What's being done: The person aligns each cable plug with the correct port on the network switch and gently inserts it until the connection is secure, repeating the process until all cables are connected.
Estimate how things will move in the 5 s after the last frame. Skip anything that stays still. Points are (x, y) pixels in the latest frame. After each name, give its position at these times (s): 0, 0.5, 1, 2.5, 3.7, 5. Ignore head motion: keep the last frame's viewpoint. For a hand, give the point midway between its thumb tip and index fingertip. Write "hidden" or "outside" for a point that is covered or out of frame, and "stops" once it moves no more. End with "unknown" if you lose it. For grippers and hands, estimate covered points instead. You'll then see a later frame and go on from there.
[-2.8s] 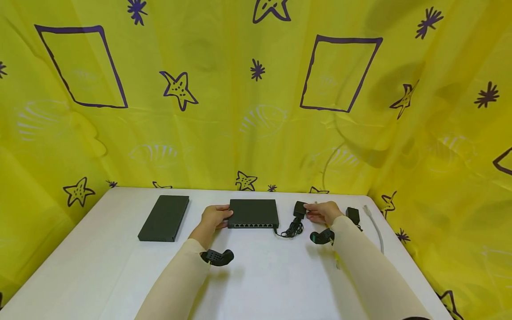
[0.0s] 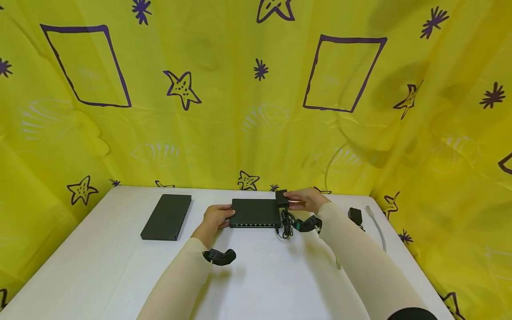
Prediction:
black power adapter with bundled cord: (282, 201) (272, 201) (267, 204) (260, 207) (261, 207) (255, 203)
right hand: (289, 195) (278, 195) (272, 198) (268, 200) (288, 223) (281, 218)

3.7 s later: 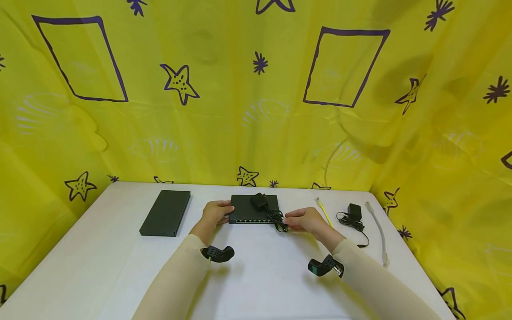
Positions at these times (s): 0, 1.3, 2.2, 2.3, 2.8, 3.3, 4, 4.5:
yellow ethernet cable: (329, 221) (329, 221) (329, 221) (329, 221) (329, 221) (329, 221) (329, 221) (332, 231)
right hand: (288, 220) (281, 214) (280, 213) (280, 213) (279, 212) (290, 202) (323, 193) (324, 199)

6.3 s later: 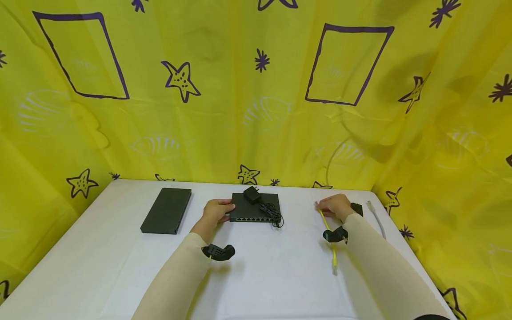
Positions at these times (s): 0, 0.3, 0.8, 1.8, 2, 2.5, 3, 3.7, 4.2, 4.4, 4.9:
yellow ethernet cable: (330, 233) (327, 238) (325, 250) (321, 269) (319, 273) (317, 275) (310, 281) (297, 285) (293, 284) (292, 284) (285, 284)
right hand: (323, 206) (318, 211) (315, 218) (306, 233) (303, 235) (297, 237) (290, 239) (280, 242) (278, 241) (277, 242) (273, 241)

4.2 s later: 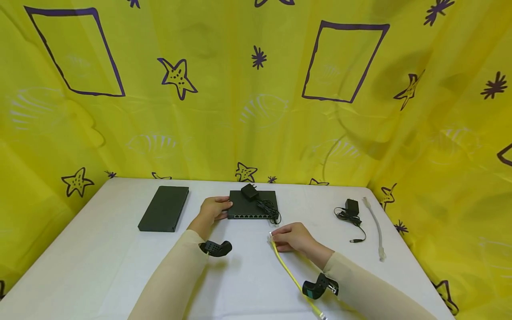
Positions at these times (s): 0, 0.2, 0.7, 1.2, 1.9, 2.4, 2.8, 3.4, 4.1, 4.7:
yellow ethernet cable: (293, 278) (291, 278) (285, 279) (283, 279) (283, 279) (280, 280) (274, 278) (265, 276) (262, 271) (258, 265)
right hand: (276, 238) (274, 238) (271, 238) (267, 235) (264, 237) (264, 237) (262, 237) (257, 232) (254, 228) (254, 224)

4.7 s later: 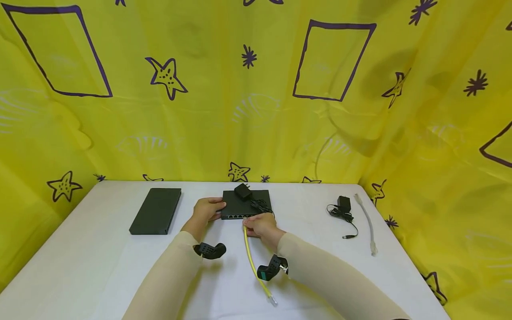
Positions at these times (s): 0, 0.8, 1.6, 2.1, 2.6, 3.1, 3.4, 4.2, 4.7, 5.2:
right hand: (247, 223) (247, 221) (247, 220) (248, 220) (247, 221) (247, 220) (248, 219) (248, 220) (254, 209) (274, 195)

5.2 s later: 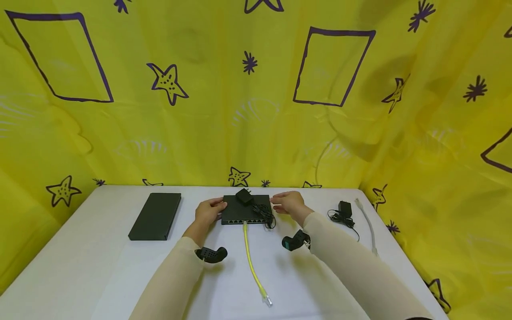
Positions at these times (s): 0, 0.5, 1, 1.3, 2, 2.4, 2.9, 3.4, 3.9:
black network switch: (243, 211) (243, 211) (243, 211) (243, 211) (230, 211) (223, 211) (215, 210) stops
black power adapter with bundled cord: (246, 198) (246, 198) (246, 198) (246, 198) (232, 199) (226, 198) (220, 199) stops
yellow ethernet cable: (250, 264) (250, 264) (250, 264) (250, 264) (234, 263) (227, 263) (218, 263) stops
left hand: (228, 202) (228, 202) (228, 202) (227, 206) (213, 205) (207, 206) (199, 206) (195, 203) unknown
right hand: (275, 199) (274, 205) (274, 206) (274, 206) (260, 206) (254, 206) (247, 206) stops

